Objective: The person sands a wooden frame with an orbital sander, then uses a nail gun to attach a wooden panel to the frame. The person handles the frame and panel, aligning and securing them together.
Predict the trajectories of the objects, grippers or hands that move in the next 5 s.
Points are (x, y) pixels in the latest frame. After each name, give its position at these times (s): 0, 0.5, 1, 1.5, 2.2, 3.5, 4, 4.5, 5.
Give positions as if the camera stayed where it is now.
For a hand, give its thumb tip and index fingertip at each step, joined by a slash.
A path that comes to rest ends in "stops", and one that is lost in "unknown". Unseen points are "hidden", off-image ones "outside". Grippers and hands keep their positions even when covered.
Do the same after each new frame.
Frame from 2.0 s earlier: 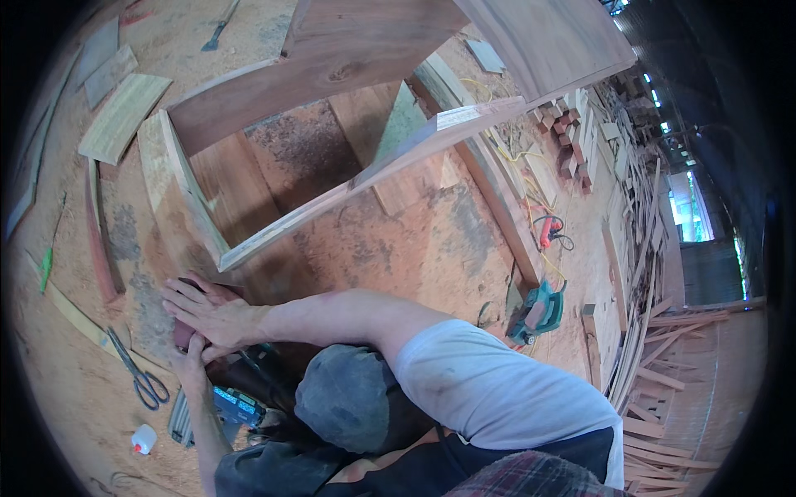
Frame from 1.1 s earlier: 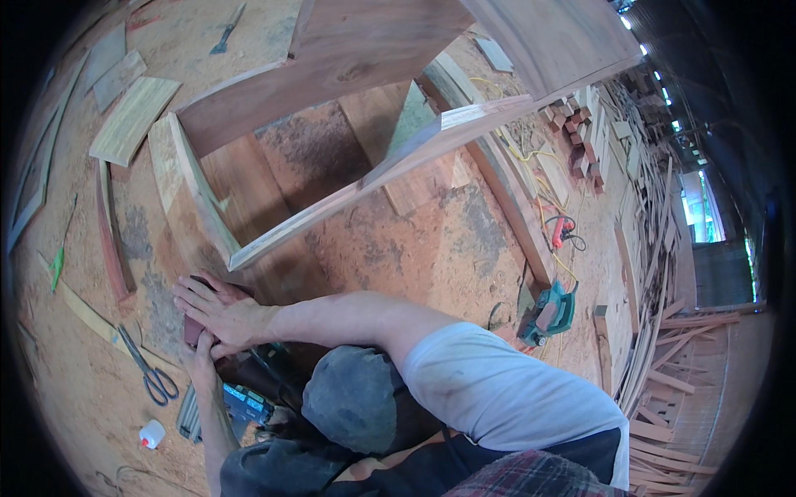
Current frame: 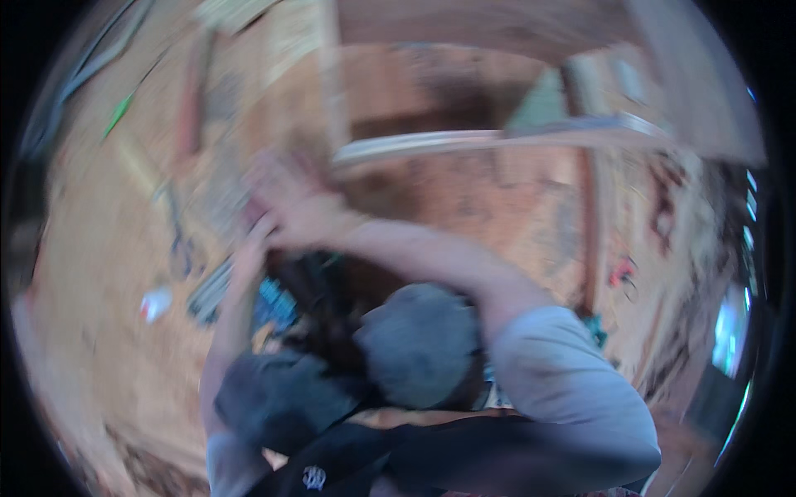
teal angle grinder with orange pad: (317, 273) (317, 273) (325, 258) (293, 284) (325, 292) (361, 289) (374, 278) (350, 277) (347, 298)
reddish-brown sandpaper sheet: (267, 205) (274, 202) (272, 208) (226, 233) (301, 212) (339, 219) (343, 209) (326, 193) (331, 213)
large dark-handled scissors: (180, 239) (180, 239) (180, 239) (180, 239) (180, 239) (170, 214) (188, 227) (270, 270) (289, 264)
left hand: (272, 217)/(270, 203) (267, 244)/(281, 251) (343, 252)/(309, 237) (309, 317)/(344, 259) (296, 255)/(297, 243) (208, 222)/(197, 222) (200, 237)/(193, 253) (298, 285)/(280, 279) (288, 300)/(272, 269)
right hand: (265, 241)/(253, 178) (266, 239)/(256, 170) (256, 213)/(260, 148) (301, 204)/(282, 216) (324, 229)/(327, 220) (355, 229)/(343, 223) (365, 221)/(355, 222) (357, 207)/(341, 207) (345, 233)/(331, 221)

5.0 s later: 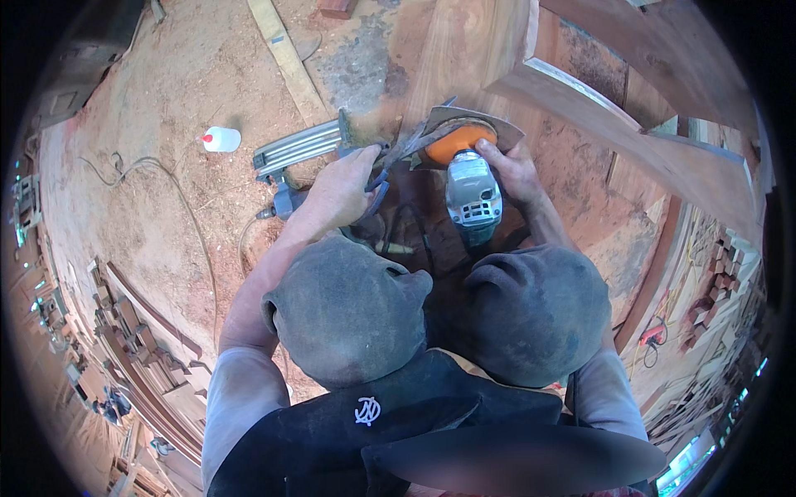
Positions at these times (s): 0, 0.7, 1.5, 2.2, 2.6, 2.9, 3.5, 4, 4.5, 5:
teal angle grinder with orange pad: (473, 193) (467, 198) (463, 202) (460, 211) (459, 204) (459, 206) (464, 211) (471, 203) (459, 199) (456, 207)
reddish-brown sandpaper sheet: (470, 121) (471, 128) (467, 130) (441, 139) (441, 135) (443, 136) (464, 139) (476, 135) (459, 126) (451, 137)
left hand: (377, 187)/(377, 150) (367, 190)/(371, 162) (373, 191)/(376, 160) (353, 178)/(367, 151) (366, 195)/(368, 163) (352, 188)/(360, 160) (365, 200)/(368, 176) (367, 185)/(375, 154) (357, 194)/(366, 165) (367, 184)/(372, 160)
right hand: (477, 143)/(465, 129) (467, 149)/(457, 134) (465, 154)/(453, 137) (455, 163)/(451, 148) (454, 161)/(443, 142) (459, 160)/(447, 146) (481, 170)/(458, 158) (475, 160)/(461, 151) (466, 154)/(457, 141) (466, 163)/(458, 145)

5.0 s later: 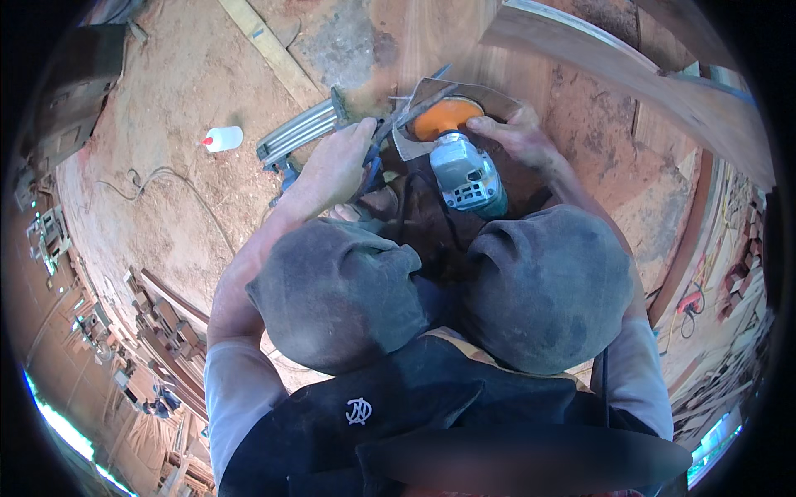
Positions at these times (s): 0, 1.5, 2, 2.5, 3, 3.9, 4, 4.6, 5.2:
teal angle grinder with orange pad: (465, 171) (470, 176) (467, 176) (471, 176) (476, 173) (472, 171) (472, 172) (472, 175) (485, 172)
reddish-brown sandpaper sheet: (450, 98) (450, 103) (446, 107) (454, 99) (467, 97) (460, 95) (459, 96) (440, 103) (444, 103)
large dark-handled scissors: (392, 123) (403, 130) (398, 134) (406, 129) (411, 133) (413, 123) (413, 124) (411, 130) (422, 123)
left hand: (369, 158)/(372, 133) (364, 164)/(366, 136) (367, 160)/(363, 137) (363, 157)/(367, 133) (380, 167)/(375, 145) (375, 154)/(382, 125) (373, 153)/(379, 123) (371, 156)/(380, 143) (390, 150)/(400, 119)
right hand: (469, 123)/(460, 105) (474, 126)/(464, 120) (480, 132)/(460, 116) (478, 128)/(463, 115) (484, 120)/(463, 111) (470, 122)/(460, 110) (469, 124)/(460, 111) (465, 133)/(451, 117) (482, 130)/(465, 121)

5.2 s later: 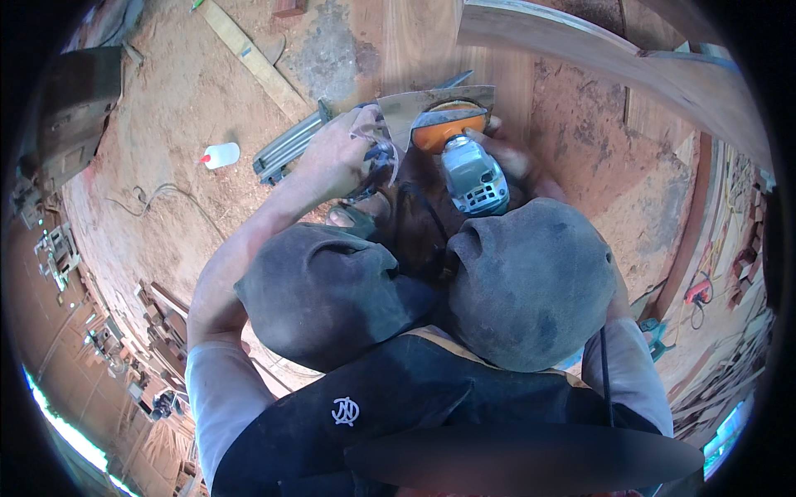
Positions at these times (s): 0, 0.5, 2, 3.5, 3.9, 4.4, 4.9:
teal angle grinder with orange pad: (471, 173) (470, 175) (466, 174) (457, 179) (456, 179) (450, 173) (462, 142)
reddish-brown sandpaper sheet: (425, 107) (415, 114) (396, 102) (387, 109) (392, 96) (398, 102) hidden
large dark-handled scissors: (404, 129) (401, 127) (408, 128) (401, 125) (399, 128) (372, 87) (227, 55)
left hand: (374, 158)/(382, 127) (362, 156)/(376, 130) (365, 156)/(362, 136) (357, 157)/(358, 131) (362, 158)/(364, 134) (354, 118)/(335, 103) (304, 127)/(309, 102)
right hand: (465, 131)/(448, 123) (461, 133)/(449, 127) (463, 128)/(452, 120) (464, 133)/(449, 125) (461, 133)/(449, 125) (454, 126)/(442, 120) (460, 66)/(450, 61)

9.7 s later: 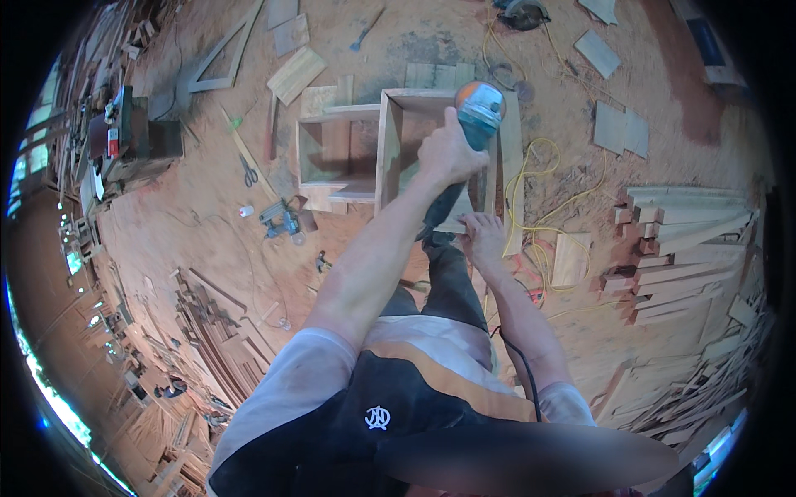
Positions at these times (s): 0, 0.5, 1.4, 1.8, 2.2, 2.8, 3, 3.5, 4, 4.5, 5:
teal angle grinder with orange pad: (473, 130) (371, 128) (413, 265) (422, 259) (415, 258) (374, 135) (363, 189) (425, 263) (324, 248) (287, 261) (279, 273)
left hand: (479, 156)/(446, 119) (387, 151)/(356, 118) (410, 288)/(389, 245) (427, 285)/(399, 245) (420, 282)/(391, 244) (387, 158)/(357, 129) (376, 209)/(347, 175) (427, 291)/(399, 251) (343, 259)/(312, 241) (303, 265)/(284, 254) (276, 263)/(276, 257)
right hand: (459, 234)/(461, 221) (461, 227)/(466, 216) (477, 216)/(480, 203) (471, 216)/(473, 204) (472, 222)/(473, 206) (477, 226)/(476, 208) (479, 226)/(477, 208) (482, 221)/(481, 206) (476, 235)/(477, 212) (495, 235)/(491, 217) (343, 326)/(328, 278)

